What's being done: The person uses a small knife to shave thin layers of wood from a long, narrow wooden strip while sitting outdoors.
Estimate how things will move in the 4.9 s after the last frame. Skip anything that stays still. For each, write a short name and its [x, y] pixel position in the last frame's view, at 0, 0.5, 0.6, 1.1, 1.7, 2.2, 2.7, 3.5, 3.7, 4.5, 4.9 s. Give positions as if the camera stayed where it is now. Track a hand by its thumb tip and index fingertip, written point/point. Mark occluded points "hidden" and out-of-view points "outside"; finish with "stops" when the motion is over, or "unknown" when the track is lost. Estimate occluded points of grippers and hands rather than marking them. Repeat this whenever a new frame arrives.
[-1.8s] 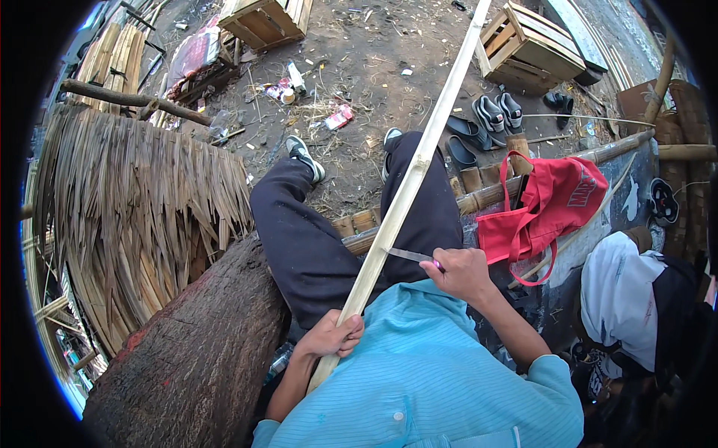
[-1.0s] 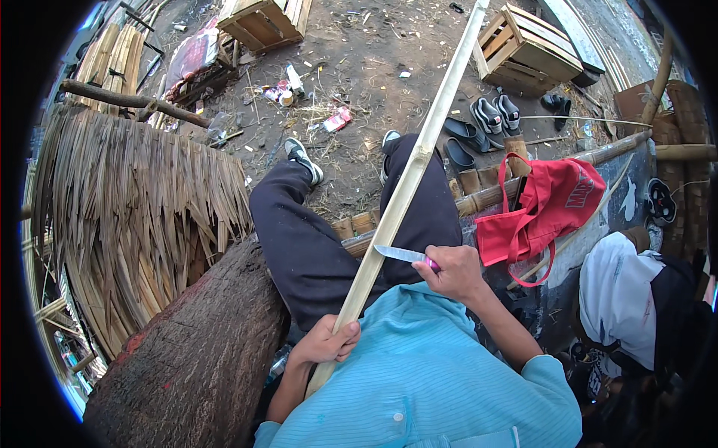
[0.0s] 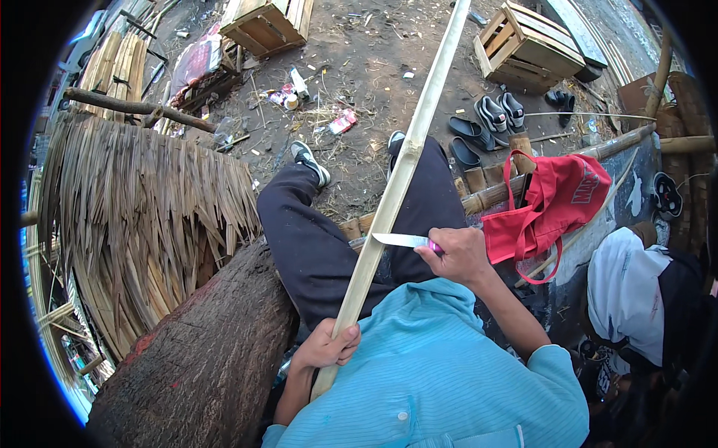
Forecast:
long pale bamboo strip: [396, 188] [394, 181] [394, 180] [389, 180] [390, 179] [396, 176] [398, 173] [398, 164] [398, 163] [390, 156] [390, 148]
small knife with pink handle: [415, 242] [421, 232] [414, 237] [407, 243] [415, 224] [408, 212] [399, 204] [382, 211] [393, 189] [373, 205] [391, 167]
right hand: [417, 242]/[441, 243] [417, 242]/[441, 241] [413, 247]/[437, 245] [411, 247]/[435, 245] [411, 240]/[435, 238] [407, 224]/[432, 225] [396, 224]/[419, 222] [390, 211]/[414, 209] [392, 202]/[414, 201] [387, 195]/[410, 195] [389, 183]/[412, 184]

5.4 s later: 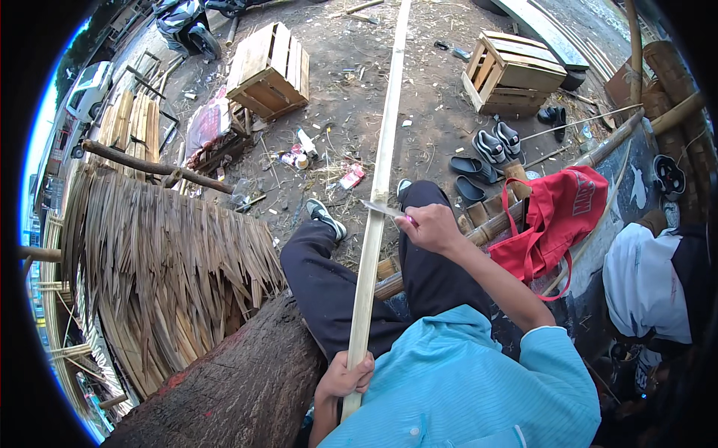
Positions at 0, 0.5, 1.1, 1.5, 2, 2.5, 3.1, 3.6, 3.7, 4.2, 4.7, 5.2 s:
long pale bamboo strip: [380, 196] [372, 187] [381, 211] [375, 222] [365, 212] [360, 207] [370, 204] [360, 204] [357, 200] [366, 201] [370, 203] [369, 211]
small knife with pink handle: [393, 212] [386, 198] [374, 235] [375, 273] [371, 270] [378, 266] [384, 243] [380, 252] [375, 252] [374, 238] [375, 234] [359, 275]
right hand: [390, 232]/[410, 231] [381, 222]/[401, 220] [382, 244]/[403, 244] [384, 261]/[404, 259] [382, 258]/[401, 257] [385, 261]/[406, 260] [386, 249]/[407, 250] [380, 254]/[401, 253] [378, 257]/[399, 257] [375, 250]/[397, 249] [372, 247]/[393, 245] [368, 270]/[389, 267]

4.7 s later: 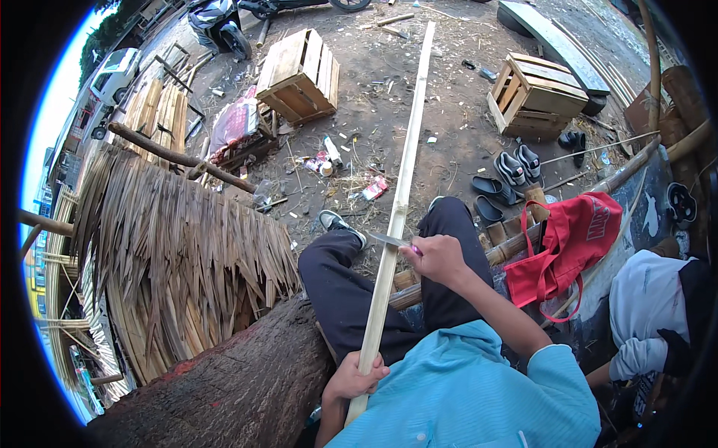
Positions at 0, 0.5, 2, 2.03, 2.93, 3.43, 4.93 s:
long pale bamboo strip: [399, 213] [397, 221] [386, 227] [384, 226] [334, 153] [327, 195] [340, 195]
small knife with pink handle: [401, 243] [381, 281] hidden hidden [414, 240] [418, 246] [416, 247]
left hand: [389, 365]/[375, 366] [390, 366]/[376, 367] [390, 350]/[378, 354] [389, 347]/[376, 352] [364, 250]/[356, 260] [373, 267]/[371, 275] [368, 260]/[375, 258]
right hand: [397, 255]/[416, 256] [390, 277]/[411, 277] [407, 254]/[416, 267] [406, 254]/[416, 267] [422, 246]/[425, 265] [416, 252]/[424, 266] [411, 255]/[419, 270]

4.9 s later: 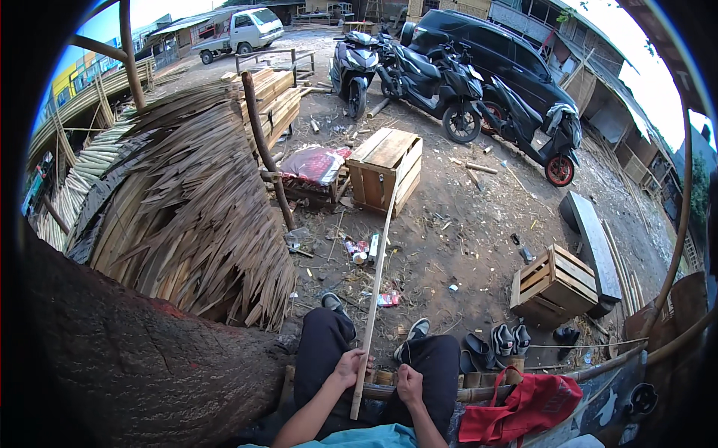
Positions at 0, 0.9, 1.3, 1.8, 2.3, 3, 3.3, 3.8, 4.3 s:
small knife with pink handle: [408, 357] [385, 368] [374, 373] [374, 370] [373, 366] [368, 368] [370, 367] [362, 385] [366, 389]
left hand: [364, 346]/[370, 348] [385, 358]/[387, 359] [362, 347]/[371, 348] [367, 358]/[372, 359] [372, 365]/[375, 353] [362, 352]/[373, 351] [359, 357]/[372, 356] [357, 354]/[375, 362] [361, 360]/[376, 358]
right hand: [402, 361]/[399, 375] [389, 364]/[389, 371] [377, 374]/[386, 381] [376, 372]/[385, 380] [375, 369]/[384, 375] [372, 372]/[380, 376] [374, 372]/[382, 377] [367, 385]/[375, 390] [368, 389]/[376, 392]

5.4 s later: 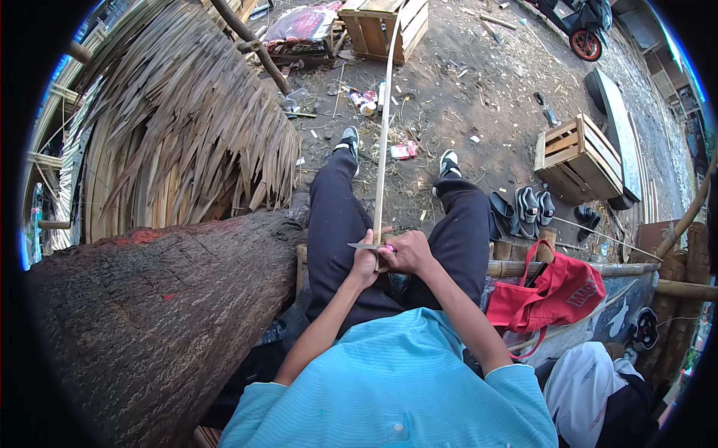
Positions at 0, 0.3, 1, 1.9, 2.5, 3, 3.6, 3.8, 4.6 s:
long pale bamboo strip: [384, 140] [382, 137] [389, 141] [388, 130] [385, 129] [379, 119] [372, 134] [366, 136] [368, 140]
small knife with pink handle: [375, 246] [382, 225] [421, 212] [379, 226] [374, 227] [370, 232] [353, 254] [366, 217] [373, 197]
left hand: [366, 225]/[387, 224] [366, 219]/[391, 224] [380, 220]/[391, 236] [371, 219]/[386, 236] [367, 215]/[380, 234] [355, 212]/[366, 233] [365, 262]/[358, 265] [359, 261]/[352, 266] [365, 266]/[356, 264]
right hand: [378, 246]/[393, 246] [384, 223]/[399, 230] [424, 197]/[424, 215] [383, 227]/[388, 234] [380, 228]/[390, 232] [375, 233]/[386, 238] [360, 255]/[376, 252] [368, 220]/[381, 226] [373, 197]/[387, 209]

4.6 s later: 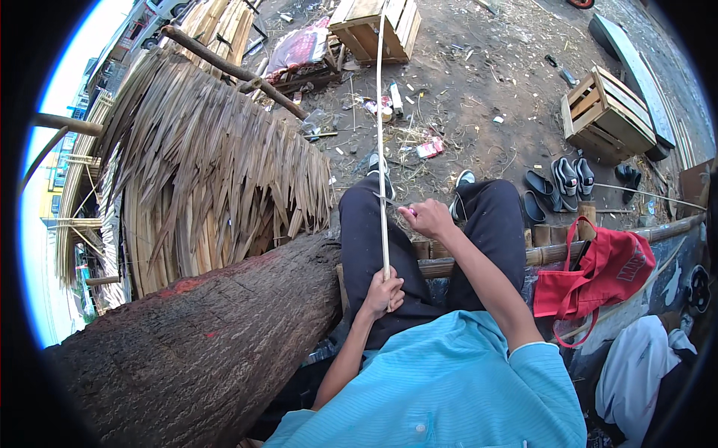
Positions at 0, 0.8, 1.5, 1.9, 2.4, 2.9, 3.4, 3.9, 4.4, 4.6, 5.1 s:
small knife with pink handle: [399, 207] [388, 244] [384, 241] [398, 209] [388, 245] [404, 235] [392, 239] [385, 228] [398, 237] [429, 193] hidden
left hand: [402, 276]/[393, 276] [411, 273]/[402, 270] [408, 271]/[399, 265] [414, 271]/[406, 266] [412, 270]/[406, 265] [417, 269]/[409, 266] [408, 269]/[398, 265] [399, 257]/[391, 258] [409, 266]/[403, 252] [413, 264]/[402, 255] [404, 250]/[405, 257]
right hand: [399, 208]/[417, 216] [392, 246]/[411, 240] [388, 238]/[409, 236] [400, 209]/[423, 214] [393, 246]/[416, 242] [407, 238]/[424, 243] [392, 240]/[413, 239] [385, 231]/[407, 229] [400, 242]/[417, 239] [416, 192]/[436, 199] [435, 206]/[443, 217]

